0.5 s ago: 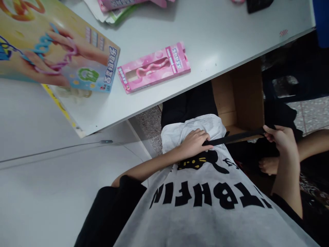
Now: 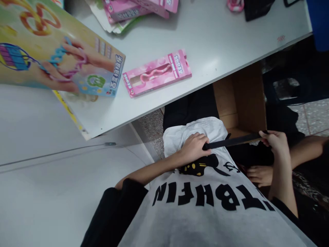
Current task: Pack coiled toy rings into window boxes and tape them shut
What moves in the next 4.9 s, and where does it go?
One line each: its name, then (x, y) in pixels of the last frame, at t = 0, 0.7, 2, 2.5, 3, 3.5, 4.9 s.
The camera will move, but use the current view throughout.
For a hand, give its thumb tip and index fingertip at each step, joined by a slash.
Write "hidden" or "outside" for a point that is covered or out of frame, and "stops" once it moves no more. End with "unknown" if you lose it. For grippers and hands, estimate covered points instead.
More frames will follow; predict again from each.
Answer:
pink window box: (157, 73) (157, 73) (157, 73) (156, 74) (164, 85) (172, 80) (172, 106)
pink card insert with coiled toy: (156, 73) (156, 73) (156, 73) (162, 72) (167, 83) hidden hidden
left hand: (211, 150)/(208, 146) (200, 151)/(199, 147) (168, 112)/(171, 106) (177, 82)/(162, 54) (183, 93)/(166, 64) (180, 92)/(168, 54) (173, 94)/(170, 104)
right hand: (255, 131)/(262, 137) (231, 146)/(231, 143) (208, 107)/(203, 109) (182, 58)/(184, 54) (184, 72)/(183, 53) (174, 46)/(173, 33) (177, 83)/(170, 92)

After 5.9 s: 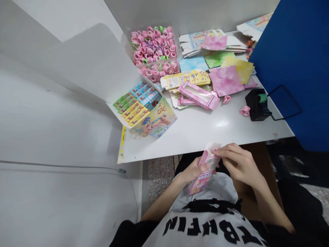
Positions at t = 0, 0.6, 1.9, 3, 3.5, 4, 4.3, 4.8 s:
pink window box: (204, 170) (210, 158) (206, 138) (190, 151) (194, 152) (193, 154) (195, 150) (194, 149)
pink card insert with coiled toy: hidden (214, 158) (207, 138) (196, 152) (199, 153) (199, 154) (199, 151) (199, 151)
left hand: (211, 165)/(217, 166) (220, 167)/(215, 142) (194, 151)/(179, 144) (198, 170)/(194, 139) (196, 172)/(197, 140) (191, 173)/(194, 138) (187, 162)/(200, 136) (181, 153)/(194, 132)
right hand: (223, 157)/(211, 155) (225, 155)/(226, 154) (223, 151)/(222, 143) unknown

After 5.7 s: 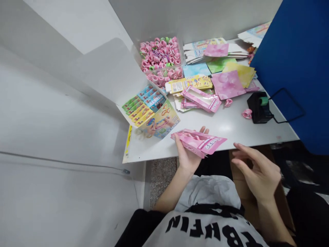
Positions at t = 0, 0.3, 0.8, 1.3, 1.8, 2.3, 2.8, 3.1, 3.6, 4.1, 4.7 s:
pink window box: (198, 143) (224, 143) (216, 158) (218, 156) (196, 139) (192, 137) (194, 134) (199, 135) (200, 139) (189, 134) (201, 133)
pink card insert with coiled toy: (195, 141) (225, 141) (218, 153) (226, 150) (210, 140) (207, 137) (208, 134) (212, 135) (215, 139) (204, 137) (215, 140)
left hand: (177, 131)/(198, 127) (209, 152)/(230, 163) (219, 163)/(215, 153) (216, 166)/(214, 155) (192, 143)/(204, 134) (190, 143)/(202, 132) (193, 137)/(202, 128) (198, 138)/(209, 130) (199, 139)/(208, 133) (193, 138)/(201, 134) (181, 139)/(163, 130)
right hand: (229, 157)/(234, 144) (227, 148)/(241, 130) (223, 146)/(222, 149) (238, 139)/(234, 144) (237, 150)/(241, 147) (224, 145)/(231, 146) (224, 143)/(231, 140) (221, 144)/(223, 141) (222, 150)/(223, 146) (244, 143)/(241, 133) (225, 147)/(223, 139)

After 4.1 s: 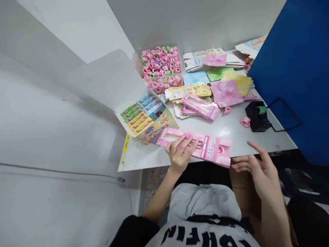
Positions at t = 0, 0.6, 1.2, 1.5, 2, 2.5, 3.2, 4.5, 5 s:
pink window box: (188, 144) (200, 142) (191, 153) (187, 151) (164, 147) (167, 149) (167, 149) (171, 149) (170, 172)
pink card insert with coiled toy: (204, 148) (214, 149) (204, 156) (201, 155) (211, 160) (214, 160) (214, 163) (220, 168) (226, 174)
left hand: (193, 148)/(201, 143) (180, 149)/(162, 140) (171, 156)/(182, 131) (168, 154)/(177, 128) (139, 156)/(159, 124) (148, 155)/(158, 124) (143, 154)/(157, 127) (174, 169)/(187, 139) (174, 187)/(178, 153)
right hand: (244, 154)/(241, 143) (225, 157)/(223, 148) (222, 168)/(217, 157) (217, 161)/(213, 160) (228, 161)/(224, 156) (230, 162)/(226, 157) (228, 165)/(224, 162) (229, 166)/(226, 161) (238, 168)/(237, 160)

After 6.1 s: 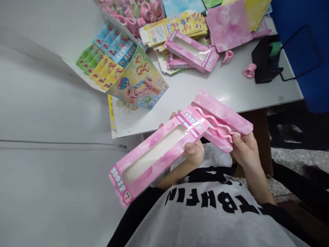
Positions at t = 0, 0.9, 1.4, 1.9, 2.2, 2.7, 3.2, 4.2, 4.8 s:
pink window box: (157, 154) (167, 122) (173, 106) (178, 105) (171, 110) (169, 117) (131, 110) (172, 109) (171, 109)
pink card insert with coiled toy: (220, 123) (229, 106) (222, 86) (211, 95) (205, 100) (195, 104) (215, 108) (217, 97) (218, 99)
right hand: (233, 133)/(232, 123) (243, 106)/(245, 104) (234, 92)/(238, 90) unknown

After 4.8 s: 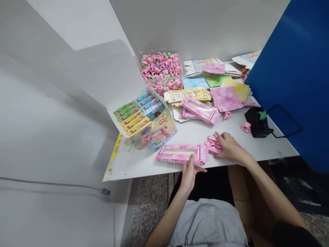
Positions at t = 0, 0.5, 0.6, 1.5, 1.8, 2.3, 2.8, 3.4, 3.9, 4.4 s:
pink window box: (181, 154) (183, 154) (185, 155) (202, 134) (206, 137) (204, 139) (201, 141) (199, 142) (196, 140) (199, 143)
pink card insert with coiled toy: (224, 147) (226, 148) (227, 149) (238, 158) (244, 161) (243, 166) (239, 167) (235, 171) (231, 172) (227, 163)
left hand: (196, 153)/(195, 155) (195, 152)/(197, 152) (195, 152)/(198, 152) (197, 131)/(214, 130) (201, 131)/(219, 131) (212, 145)/(215, 133) (216, 147)/(211, 131) (211, 148)/(209, 134) (208, 147)/(208, 134) (213, 150)/(211, 139)
right hand: (215, 155)/(213, 134) (217, 151)/(215, 137) (217, 152)/(215, 138) (230, 159)/(224, 142) (230, 157)/(226, 146) (230, 162)/(226, 153) (226, 165)/(226, 135) (223, 167)/(227, 133) (219, 168)/(219, 136) (214, 166)/(224, 131)

